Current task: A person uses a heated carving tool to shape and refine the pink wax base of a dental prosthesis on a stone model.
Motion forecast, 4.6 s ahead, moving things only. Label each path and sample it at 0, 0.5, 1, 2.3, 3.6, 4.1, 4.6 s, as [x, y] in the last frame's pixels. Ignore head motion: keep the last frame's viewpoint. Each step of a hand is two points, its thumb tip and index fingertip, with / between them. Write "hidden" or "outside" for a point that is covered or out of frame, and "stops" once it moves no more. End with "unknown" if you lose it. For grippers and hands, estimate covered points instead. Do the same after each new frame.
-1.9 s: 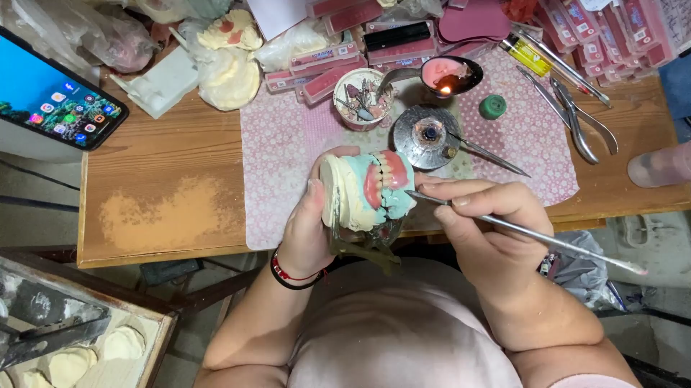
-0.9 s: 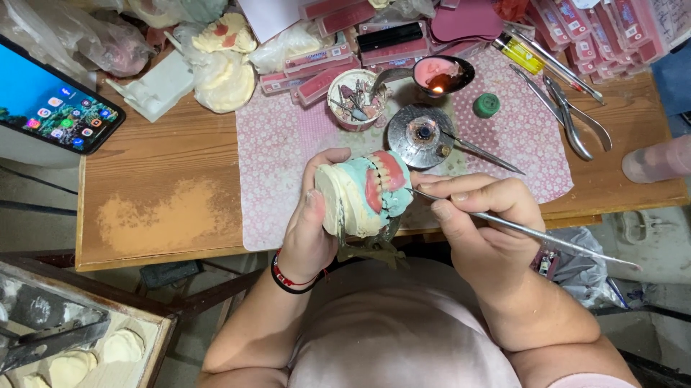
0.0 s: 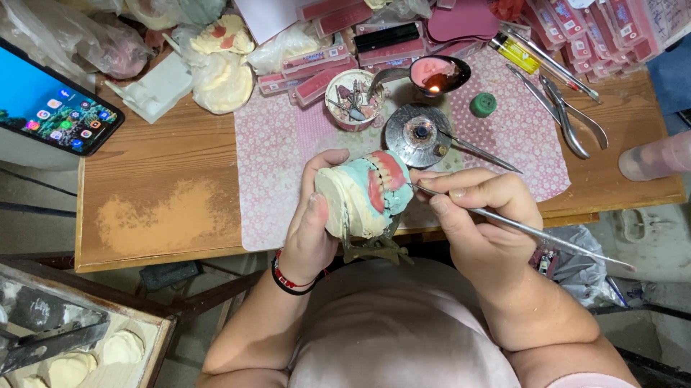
dental model with pink wax dentures on articulator: [362, 197] [362, 198] [364, 199] [366, 198] [340, 179] [339, 179] [326, 171]
long thin metal wax spatula: [521, 226] [531, 222] [530, 222] [535, 209] [563, 21] [557, 27] [521, 99]
left hand: [319, 195]/[343, 157] [321, 195]/[343, 157] [324, 198]/[345, 157] [327, 199]/[347, 157] [287, 174]/[331, 142] [285, 174]/[332, 141] [274, 172]/[338, 146]
right hand: [438, 201]/[462, 203] [445, 203]/[468, 203] [440, 200]/[464, 201] [442, 186]/[464, 189] [498, 36]/[522, 32] [506, 33]/[532, 33] [535, 118]/[543, 112]

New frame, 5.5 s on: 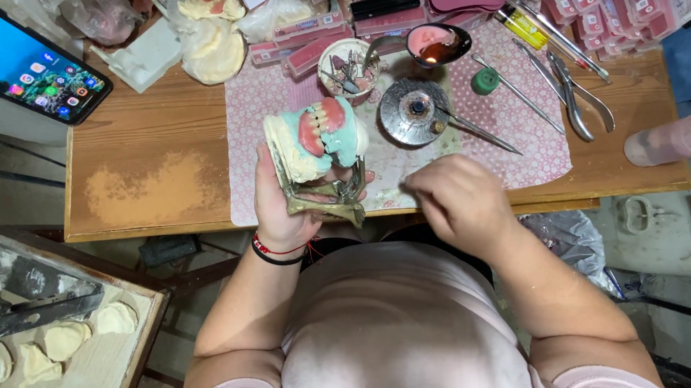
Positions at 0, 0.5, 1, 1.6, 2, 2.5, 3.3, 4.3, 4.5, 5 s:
dental model with pink wax dentures on articulator: [315, 145] [329, 154] [343, 172] [356, 179] stops
pointed metal wax carving knife: [479, 130] [479, 126] [488, 141] [497, 106] [528, 66] [532, 73] [503, 98] [480, 161] [473, 164] [472, 160]
left hand: [266, 155]/[328, 132] [271, 154]/[329, 121] [305, 209]/[332, 126] [329, 203]/[342, 131] [325, 191]/[348, 132] [329, 201]/[350, 136] [327, 198]/[350, 135] [324, 193]/[350, 135] stops
right hand: [413, 188]/[403, 187] [498, 137]/[503, 136] [478, 139]/[489, 117] [511, 98]/[483, 101] [539, 56]/[523, 60] [544, 63]/[527, 66] [518, 88]/[500, 94] [497, 163]/[482, 156] [488, 164]/[475, 159] [488, 160]/[473, 154]

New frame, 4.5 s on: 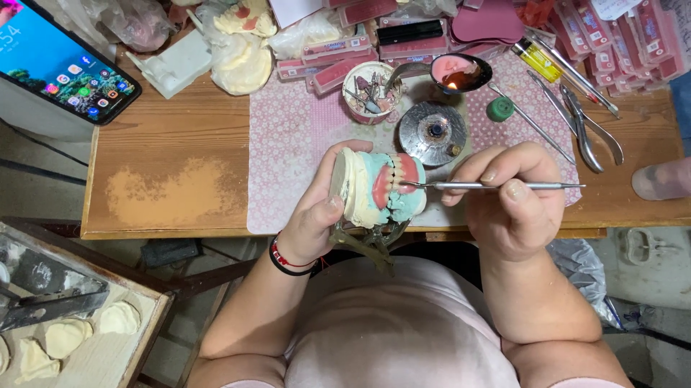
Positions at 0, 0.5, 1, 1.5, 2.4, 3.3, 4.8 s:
pointed metal wax carving knife: [493, 185] [492, 181] [515, 186] [515, 129] [516, 130] [517, 131] [490, 182]
right hand: [505, 187]/[491, 181] [505, 182]/[490, 175] [527, 182]/[506, 177] [537, 113]/[511, 121] [536, 116]/[509, 123] [534, 117]/[508, 123] [514, 180]/[488, 181]

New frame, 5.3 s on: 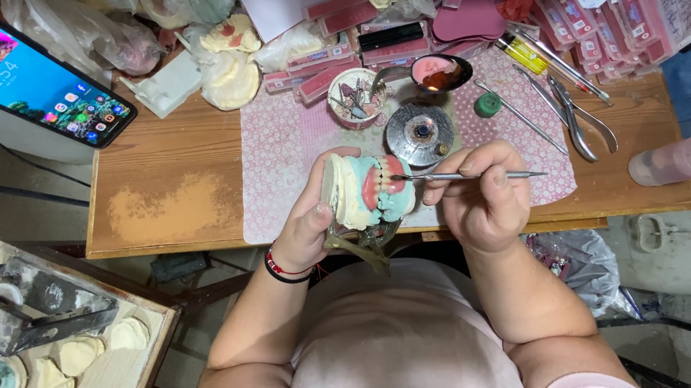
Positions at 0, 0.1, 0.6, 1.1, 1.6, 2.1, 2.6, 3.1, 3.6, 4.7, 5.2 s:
pointed metal wax carving knife: [469, 176] [467, 176] [468, 187] [465, 181] [469, 175] [467, 173] [470, 178] [473, 187] [474, 194] [529, 110] [462, 179]
left hand: [333, 209]/[360, 152] [333, 210]/[358, 153] [332, 213]/[359, 153] [334, 214]/[360, 152] [332, 214]/[361, 150] [334, 215]/[360, 151] [331, 215]/[360, 151] [331, 215]/[360, 150] [330, 215]/[359, 150] [319, 209]/[351, 155] [324, 212]/[355, 147]
right hand: [495, 169]/[470, 170] [494, 171]/[467, 171] [486, 185]/[464, 186] [488, 180]/[464, 180] [492, 173]/[467, 173] [494, 171]/[458, 170] [503, 174]/[462, 173] [507, 183]/[464, 184] [496, 194]/[458, 192] [531, 97]/[510, 98] [486, 173]/[460, 174]

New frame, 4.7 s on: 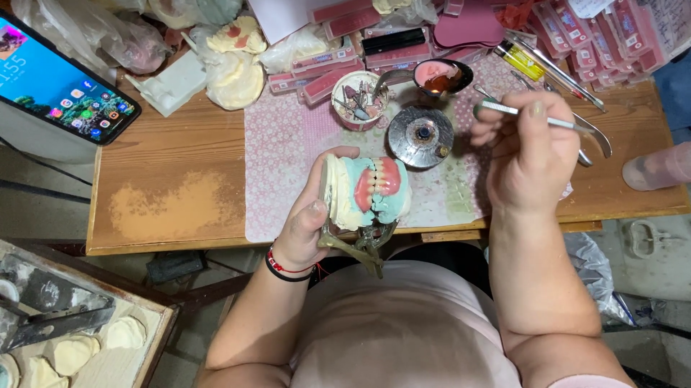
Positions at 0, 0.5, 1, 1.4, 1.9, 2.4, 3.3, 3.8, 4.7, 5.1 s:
pointed metal wax carving knife: [529, 115] [464, 181] [463, 175] [464, 182] [460, 172] [461, 177] [468, 174] [459, 195] [466, 196] [464, 184]
right hand: [531, 103]/[511, 104] [487, 175]/[462, 176] [489, 172]/[458, 172] [492, 176]/[460, 179] [487, 169]/[456, 168] [482, 175]/[451, 173] [492, 171]/[461, 170] [478, 196]/[454, 191] [477, 200]/[463, 193] [481, 182]/[464, 180]

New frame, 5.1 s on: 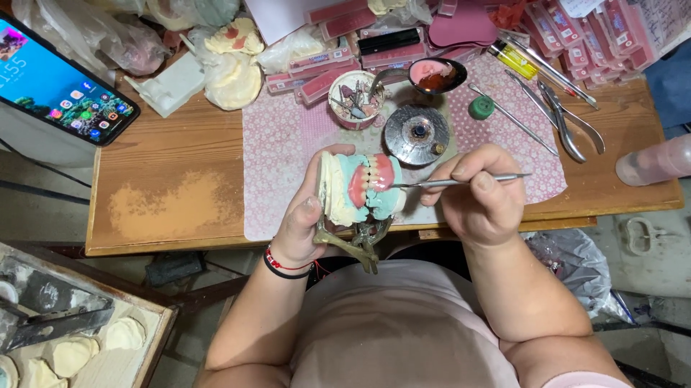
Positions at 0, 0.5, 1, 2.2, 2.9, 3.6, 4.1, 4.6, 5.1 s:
dental model with pink wax dentures on articulator: [361, 193] [361, 195] [362, 195] [361, 233] [355, 209] [348, 184] [341, 189] stops
long thin metal wax spatula: [514, 120] [514, 120] [514, 120] [514, 120] [514, 120] [514, 120] [516, 117] [566, 112] [445, 186]
pointed metal wax carving knife: [459, 181] [464, 157] [523, 104] [431, 169] [506, 126] [479, 146] [486, 148] stops
left hand: [324, 206]/[355, 146] [325, 207]/[356, 146] [320, 208]/[351, 154] [369, 283]/[315, 175] [376, 242]/[320, 178] [373, 213]/[316, 158] [357, 234]/[308, 163] [347, 233]/[311, 157] [351, 231]/[311, 152]
right hand: [476, 179]/[459, 177] [482, 152]/[458, 151] [525, 92]/[516, 94] [393, 267]/[426, 212] [461, 229]/[461, 137] [485, 150]/[482, 143] [541, 137]/[540, 123] [564, 135]/[559, 109] [398, 179]/[408, 173]

